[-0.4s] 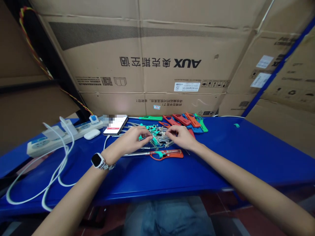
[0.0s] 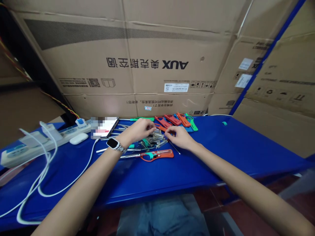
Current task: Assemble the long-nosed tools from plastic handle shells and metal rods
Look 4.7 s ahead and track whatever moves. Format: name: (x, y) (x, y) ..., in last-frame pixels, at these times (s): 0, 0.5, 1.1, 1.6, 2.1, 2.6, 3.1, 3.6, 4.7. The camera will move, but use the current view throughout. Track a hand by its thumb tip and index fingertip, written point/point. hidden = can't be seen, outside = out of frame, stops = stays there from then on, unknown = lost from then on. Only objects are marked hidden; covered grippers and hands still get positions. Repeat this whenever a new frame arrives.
orange handle cover shell: hidden (163, 124) (158, 136) (158, 149) (156, 154) stops
left hand: (155, 129)/(154, 132) (147, 130)/(145, 134) (146, 139)/(150, 131) (141, 150)/(141, 149) (139, 157)/(139, 156) (139, 157)/(139, 156) (139, 157)/(139, 156) (138, 157)/(138, 157) (141, 157)/(139, 157)
right hand: (166, 134)/(165, 137) (162, 128)/(161, 130) (162, 134)/(161, 133) (159, 154)/(158, 148) (159, 159)/(157, 152) (159, 158)/(157, 152) (159, 158)/(156, 152) (159, 158)/(156, 151) (158, 158)/(158, 153)

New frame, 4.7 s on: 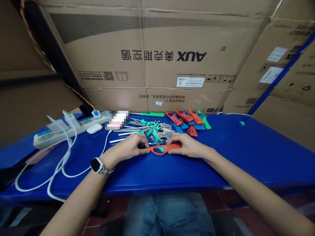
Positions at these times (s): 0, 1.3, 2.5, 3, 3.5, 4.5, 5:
orange handle shell with inner mechanism: (165, 150) (148, 136) hidden hidden (148, 132) (121, 142) (140, 137)
orange handle cover shell: (166, 148) (149, 137) hidden hidden (148, 131) (120, 142) (140, 137)
metal nozzle tube with green collar: hidden hidden (159, 121) (160, 126) (168, 124) (170, 129) (160, 99)
left hand: (151, 151)/(149, 150) (145, 105)/(150, 112) (149, 129)/(143, 136) (152, 132)/(144, 139) (156, 136)/(157, 120) (153, 136)/(158, 120) (161, 118)/(162, 116)
right hand: (168, 153)/(168, 148) (146, 129)/(144, 136) (176, 117)/(174, 118) (172, 118)/(171, 121) (154, 132)/(155, 127) (154, 134)/(157, 133) (161, 129)/(161, 127)

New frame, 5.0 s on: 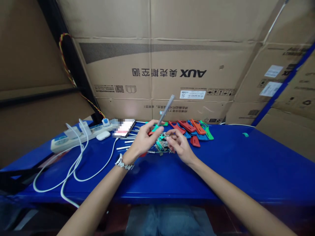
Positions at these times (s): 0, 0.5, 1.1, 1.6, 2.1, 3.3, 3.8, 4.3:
orange handle shell with inner mechanism: (146, 146) (162, 142) (163, 159) (166, 160) (162, 160) (159, 160) (155, 161) (155, 161)
orange handle cover shell: (146, 146) (163, 142) (163, 158) (166, 158) (163, 159) (159, 160) (156, 160) (156, 160)
metal nozzle tube with green collar: (165, 111) (141, 109) (128, 138) (116, 164) (120, 161) (110, 162) (121, 164) (121, 164)
screwdriver with purple handle: (183, 148) (183, 148) (183, 148) (184, 149) (185, 150) (171, 145) (159, 132) (157, 137)
left hand: (165, 129)/(166, 126) (152, 117)/(158, 125) (163, 160)/(160, 159) (171, 162)/(168, 157) (171, 147)/(170, 149) (158, 166)/(161, 158) (156, 143)/(155, 145) (155, 144)/(154, 145)
right hand: (165, 138)/(165, 137) (160, 143)/(160, 150) (162, 163)/(164, 160) (180, 142)/(178, 142) (178, 142)/(183, 146) (164, 148)/(168, 147) (154, 133)/(156, 131) (154, 139)/(154, 138)

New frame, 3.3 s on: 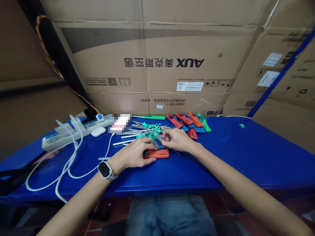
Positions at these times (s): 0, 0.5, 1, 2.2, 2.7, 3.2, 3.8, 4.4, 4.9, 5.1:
metal nozzle tube with green collar: (105, 159) (116, 159) (116, 159) (116, 159) (116, 159) (108, 159) (103, 158) (109, 153) stops
screwdriver with purple handle: (168, 138) (154, 126) (152, 131) (167, 123) (168, 124) (175, 131) (168, 134) (166, 132) (168, 136) (167, 137)
left hand: (155, 160)/(159, 152) (153, 137)/(151, 139) (152, 138)/(150, 140) (154, 138)/(153, 140) (155, 139)/(155, 141) (164, 158)/(162, 152) (162, 158)/(158, 155) (167, 130)/(163, 126) (168, 128)/(172, 127) (173, 131)/(175, 125)
right hand: (161, 141)/(165, 141) (150, 127)/(152, 125) (150, 133)/(151, 132) (163, 123)/(166, 122) (163, 122)/(167, 122) (167, 131)/(172, 131) (162, 136)/(166, 135) (158, 136)/(164, 136) (164, 136)/(161, 136) (161, 137)/(166, 137)

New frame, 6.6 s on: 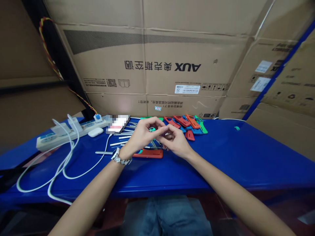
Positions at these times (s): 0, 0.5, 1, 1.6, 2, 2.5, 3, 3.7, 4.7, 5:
orange handle shell with inner mechanism: (148, 154) (148, 154) (152, 153) (152, 153) (153, 154) (152, 154) (153, 154) (156, 153) (169, 122) (161, 117)
orange handle cover shell: (148, 153) (148, 153) (152, 153) (153, 152) (153, 153) (153, 152) (153, 153) (157, 151) (169, 120) (161, 115)
metal nozzle tube with green collar: (106, 153) (106, 153) (105, 153) (107, 153) (107, 153) (109, 151) (110, 149) (116, 147) (139, 116) (136, 115)
screwdriver with purple handle: (164, 134) (164, 134) (164, 133) (164, 135) (162, 135) (161, 135) (163, 135) (180, 142) stops
left hand: (168, 128)/(165, 130) (169, 128)/(163, 131) (159, 148)/(157, 146) (158, 158)/(156, 154) (159, 158)/(157, 154) (159, 157)/(156, 154) (159, 158)/(157, 153) (158, 156)/(158, 152) (169, 125)/(171, 119) (154, 121)/(158, 114)
right hand: (157, 137)/(161, 134) (155, 136)/(164, 136) (157, 139)/(167, 136) (163, 131)/(157, 121) (160, 129)/(156, 132) (155, 131)/(164, 133) (162, 134)/(159, 131) (178, 141)/(183, 146) (169, 124)/(165, 117) (162, 118)/(160, 116)

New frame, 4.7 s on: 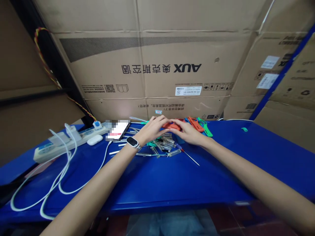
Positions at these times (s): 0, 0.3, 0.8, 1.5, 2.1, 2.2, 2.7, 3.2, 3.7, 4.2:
orange handle shell with inner mechanism: (171, 127) (162, 121) (155, 120) stops
orange handle cover shell: (171, 125) (162, 120) (155, 120) stops
red handle shell: hidden hidden hidden (173, 126) (174, 125) (176, 124) (155, 159) (153, 157) (150, 144) (148, 148)
red handle shell: hidden hidden hidden (174, 128) (174, 127) (177, 126) (155, 162) (157, 165) (150, 179) (156, 154)
left hand: (171, 130)/(173, 124) (155, 125)/(159, 119) (151, 125)/(154, 121) (166, 130)/(168, 130) (163, 131)/(164, 129) (162, 131)/(163, 125) (153, 166)/(153, 156) (155, 172)/(155, 158) (145, 150)/(148, 142) (142, 151)/(143, 147)
right hand: (170, 130)/(166, 121) (163, 122)/(161, 120) (158, 121)/(158, 118) (174, 131)/(177, 124) (176, 129)/(180, 128) (179, 129)/(181, 127) (160, 166)/(156, 158) (160, 156)/(156, 156) (162, 150)/(163, 142) (161, 159)/(159, 152)

